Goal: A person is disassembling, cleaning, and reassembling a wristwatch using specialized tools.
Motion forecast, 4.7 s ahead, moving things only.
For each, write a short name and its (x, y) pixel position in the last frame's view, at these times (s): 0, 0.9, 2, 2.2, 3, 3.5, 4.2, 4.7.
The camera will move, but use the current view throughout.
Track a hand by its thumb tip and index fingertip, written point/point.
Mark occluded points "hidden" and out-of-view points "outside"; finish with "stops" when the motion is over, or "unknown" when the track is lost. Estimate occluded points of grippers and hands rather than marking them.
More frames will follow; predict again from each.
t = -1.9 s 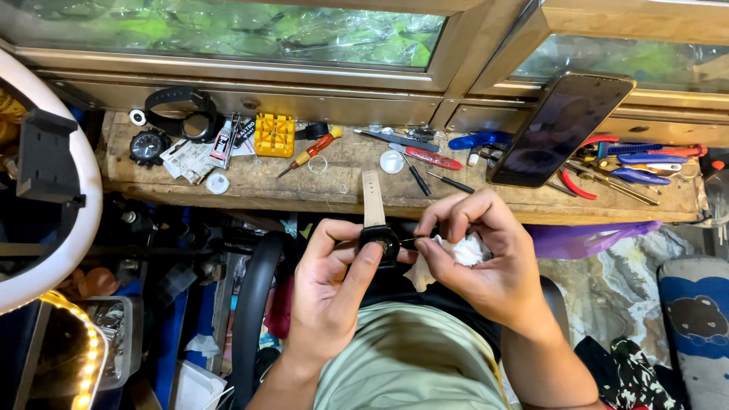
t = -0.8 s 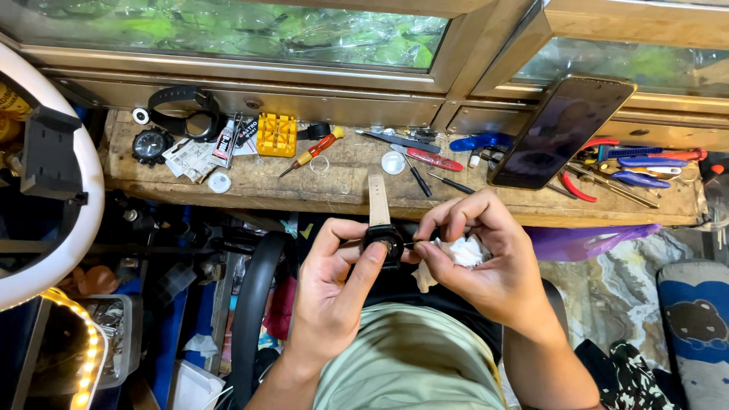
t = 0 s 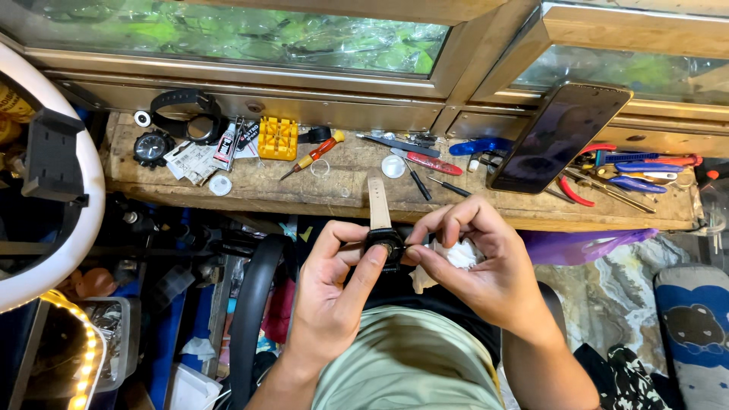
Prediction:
black wristwatch with beige strap: (385, 246) (388, 248) (388, 255) (388, 261) (392, 272) (398, 290) (391, 272) (328, 217)
crumpled white tissue: (458, 254) (463, 243) (459, 248) (453, 246) (456, 259) (454, 268) (452, 259) (433, 192)
left hand: (380, 252)/(378, 246) (392, 259)/(380, 247) (387, 263)/(367, 261) (388, 268)/(369, 262) (394, 278)/(368, 274) (403, 299)/(382, 294) (395, 281)/(373, 276) (333, 232)/(325, 211)
right hand: (416, 252)/(453, 244) (422, 246)/(463, 238) (417, 254)/(452, 248) (414, 263)/(436, 241) (413, 275)/(421, 268) (417, 296)/(417, 279) (414, 273)/(410, 265) (410, 180)/(405, 168)

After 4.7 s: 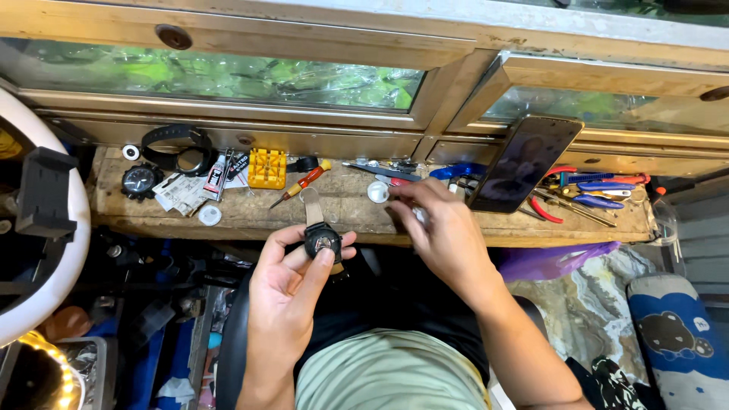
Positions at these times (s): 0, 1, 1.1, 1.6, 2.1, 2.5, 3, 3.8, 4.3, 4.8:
black wristwatch with beige strap: (322, 241) (332, 235) (338, 238) (342, 243) (349, 245) (353, 245) (348, 251) (353, 258) (279, 248) (260, 244)
crumpled white tissue: (419, 214) (381, 257) (376, 268) (382, 247) (401, 263) (403, 268) (398, 267) (391, 285) (398, 263) (403, 243)
white plastic movement ring: (378, 191) (346, 246) (341, 244) (342, 242) (350, 244) (354, 245) (349, 251) (354, 258) (279, 249) (260, 244)
round metal watch case back: hidden (376, 191) (376, 191) (376, 191) (376, 191) (376, 191) (376, 191) (376, 191) (376, 191) (361, 225)
left hand: (328, 255)/(319, 236) (339, 259)/(328, 225) (344, 261)/(335, 223) (340, 258)/(343, 229) (344, 259)/(344, 237) (348, 260)/(346, 246) (341, 257)/(343, 257) (360, 261)/(358, 248) (291, 241)/(301, 233) (255, 244)/(269, 219)
right hand: (397, 204)/(392, 193) (359, 236)/(352, 225) (349, 242)/(340, 227) (344, 248)/(345, 225) (362, 254)/(368, 237) (367, 249)/(367, 232) (364, 254)/(365, 238) (364, 265)/(371, 253) (366, 231)/(374, 200) (374, 229)/(371, 223)

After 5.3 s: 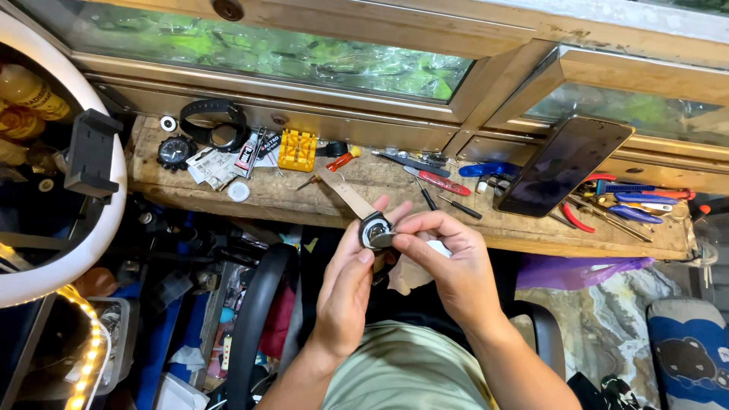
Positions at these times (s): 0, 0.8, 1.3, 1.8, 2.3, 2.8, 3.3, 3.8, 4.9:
black wristwatch with beige strap: (375, 232) (378, 239) (380, 238) (383, 240) (390, 243) (394, 246) (401, 244) (394, 253) (399, 255)
crumpled white tissue: (418, 264) (419, 268) (416, 266) (420, 274) (424, 279) (431, 277) (432, 273) (429, 279) (427, 275)
round metal watch case back: (383, 240) (383, 243) (382, 239) (384, 240) (392, 244) (397, 248) (403, 246) (397, 253) (403, 257)
left hand: (368, 250)/(387, 200) (378, 253)/(388, 202) (379, 249)/(392, 203) (378, 250)/(388, 201) (385, 252)/(410, 220) (390, 250)/(381, 252) (395, 249)/(405, 227) (404, 254)/(402, 250) (407, 255)/(406, 239)
right hand: (399, 240)/(403, 235) (401, 242)/(407, 239) (396, 237)/(405, 240) (397, 242)/(397, 231) (401, 252)/(402, 239) (399, 259)/(408, 237) (397, 260)/(407, 244) (394, 266)/(406, 256) (387, 274)/(404, 276)

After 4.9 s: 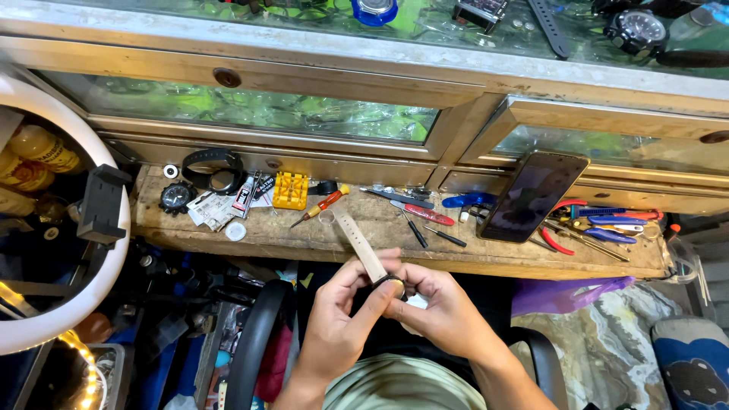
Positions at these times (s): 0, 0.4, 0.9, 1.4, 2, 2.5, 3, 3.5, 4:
black wristwatch with beige strap: (387, 284) (376, 288) (377, 286) (386, 279) (378, 279) (312, 267) (321, 259) (323, 257) (334, 257)
crumpled white tissue: (416, 303) (420, 307) (414, 309) (419, 299) (414, 303) (416, 243) (406, 213) (416, 213) (416, 213)
round metal watch case back: (392, 286) (386, 286) (379, 287) (389, 280) (350, 273) (314, 267) (321, 259) (323, 257) (334, 257)
left hand: (393, 283)/(392, 269) (392, 287)/(394, 280) (378, 278)/(390, 268) (378, 279)/(391, 265) (383, 274)/(391, 269) (297, 257)/(328, 239) (310, 264)/(318, 220) (327, 265)/(320, 221) (344, 271)/(334, 222)
right hand: (378, 303)/(394, 305) (380, 306)/(377, 309) (380, 301)/(368, 288) (378, 300)/(381, 296) (378, 295)/(374, 294) (416, 234)/(407, 217) (410, 209)/(416, 190) (611, 244)/(602, 237) (613, 247)/(612, 243)

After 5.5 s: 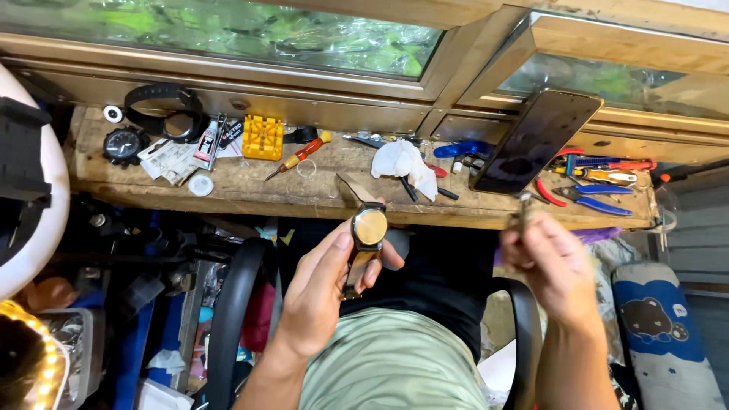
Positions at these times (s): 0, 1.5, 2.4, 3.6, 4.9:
black wristwatch with beige strap: (369, 227) (370, 230) (366, 229) (365, 232) (360, 244)
round metal watch case back: (369, 227) (370, 231) (366, 231) (365, 235) (361, 245)
brass-coloured metal pliers: (523, 222) (398, 228) (394, 229) (392, 234) (408, 232)
left hand: (345, 236)/(386, 223) (352, 246)/(376, 200) (355, 249)/(370, 198) (359, 257)/(365, 208) (343, 249)/(377, 267)
right hand: (533, 229)/(513, 241) (415, 242)/(409, 270) (410, 245)/(406, 270) (404, 252)/(392, 273) (429, 244)/(434, 273)

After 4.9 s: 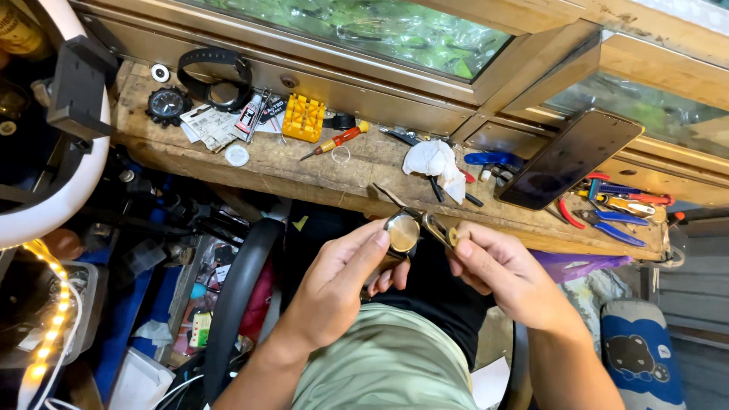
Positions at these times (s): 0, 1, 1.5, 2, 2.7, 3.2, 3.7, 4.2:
black wristwatch with beige strap: (401, 233) (402, 243) (400, 246) (403, 248) (408, 243) (389, 207) (400, 210) (418, 209)
round metal watch case back: (402, 235) (401, 247) (401, 251) (403, 251) (409, 245) hidden hidden hidden
brass-coloured metal pliers: (440, 231) (424, 239) (426, 246) (430, 251) (429, 252) (650, 211) (624, 208) (611, 209)
left hand: (385, 235)/(413, 258) (387, 242)/(410, 272) (389, 247)/(394, 288) (390, 255)/(402, 293) (394, 252)/(415, 276) (384, 231)/(381, 194) (403, 233)/(397, 187) (417, 232)/(420, 185)
right hand: (461, 244)/(460, 275) (448, 251)/(455, 280) (449, 256)/(460, 283) (450, 261)/(463, 289) (449, 261)/(452, 290) (665, 233)/(666, 232) (616, 214)/(627, 204) (627, 218)/(629, 210)

